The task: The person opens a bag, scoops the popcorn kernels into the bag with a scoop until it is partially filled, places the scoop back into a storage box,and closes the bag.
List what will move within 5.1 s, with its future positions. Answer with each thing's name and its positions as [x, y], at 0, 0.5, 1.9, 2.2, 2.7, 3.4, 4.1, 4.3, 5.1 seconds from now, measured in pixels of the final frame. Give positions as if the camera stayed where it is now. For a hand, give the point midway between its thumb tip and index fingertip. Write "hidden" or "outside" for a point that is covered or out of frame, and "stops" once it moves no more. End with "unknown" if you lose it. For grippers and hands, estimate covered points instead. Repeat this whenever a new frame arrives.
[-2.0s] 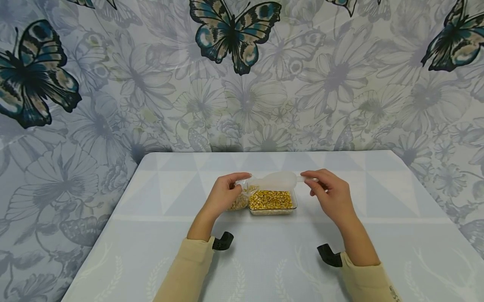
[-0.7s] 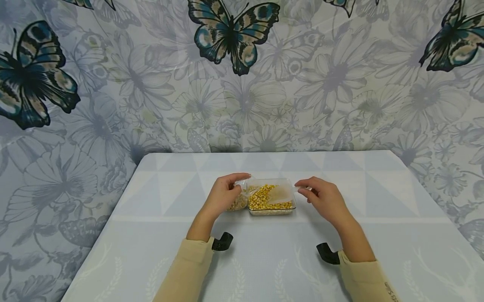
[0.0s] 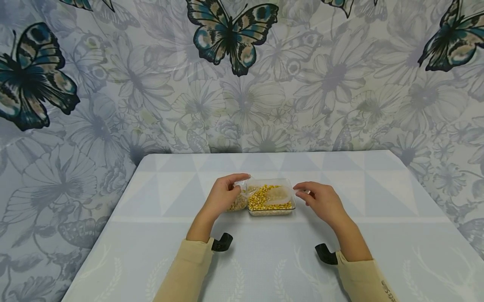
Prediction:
translucent plastic scoop: [279, 195] [277, 196] [276, 196] [275, 195] [273, 194] [275, 188] [279, 180] [280, 178] [275, 182]
right hand: [296, 193] [293, 196] [290, 196] [291, 195] [292, 193] [298, 189] [305, 182] [307, 181] [300, 183]

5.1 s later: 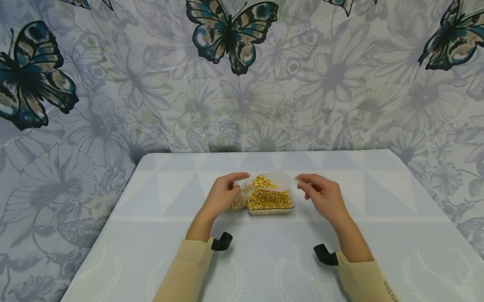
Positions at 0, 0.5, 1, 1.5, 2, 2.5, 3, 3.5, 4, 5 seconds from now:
translucent plastic scoop: [275, 181] [269, 183] [271, 183] [271, 183] [271, 182] [273, 181] [282, 181] [281, 186] [278, 191] [274, 193]
right hand: [299, 182] [291, 185] [292, 183] [293, 182] [294, 182] [298, 182] [306, 180] [300, 184] [293, 190] [287, 193]

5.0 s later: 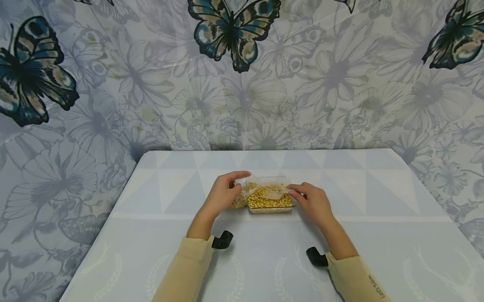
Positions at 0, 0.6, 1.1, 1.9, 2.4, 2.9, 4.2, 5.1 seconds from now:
translucent plastic scoop: [275, 192] [275, 192] [274, 190] [274, 185] [276, 179] [276, 177] [270, 179] [272, 180]
right hand: [289, 192] [290, 191] [292, 189] [296, 185] [300, 180] [302, 179] [294, 180] [295, 180]

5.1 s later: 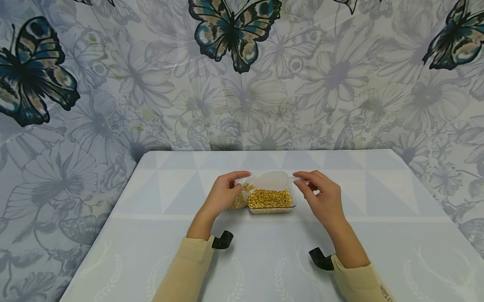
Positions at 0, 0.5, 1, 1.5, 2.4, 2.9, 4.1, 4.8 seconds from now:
translucent plastic scoop: [272, 180] [276, 180] [280, 180] [278, 192] [314, 184] stops
clear storage box of popcorn kernels: [271, 198] [271, 198] [271, 198] [271, 198] [271, 198] [271, 199] [301, 192] [305, 191]
right hand: [296, 180] [301, 178] [304, 178] [298, 185] [288, 189] [290, 190] [323, 183] [328, 179]

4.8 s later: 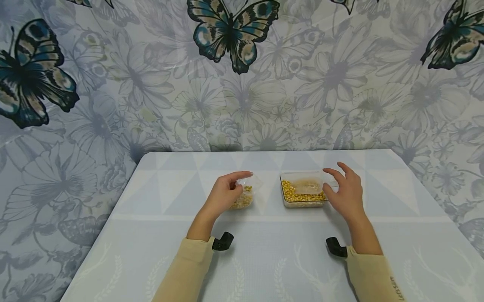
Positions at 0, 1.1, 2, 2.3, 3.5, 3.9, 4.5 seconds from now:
small clear zip bag: [246, 195] [266, 208] [265, 208] [266, 208] stops
left hand: [246, 180] [269, 192] [260, 197] [260, 197] [257, 193] stops
right hand: [327, 179] [282, 203] [285, 204] [287, 202] [289, 198] [290, 190] [290, 196]

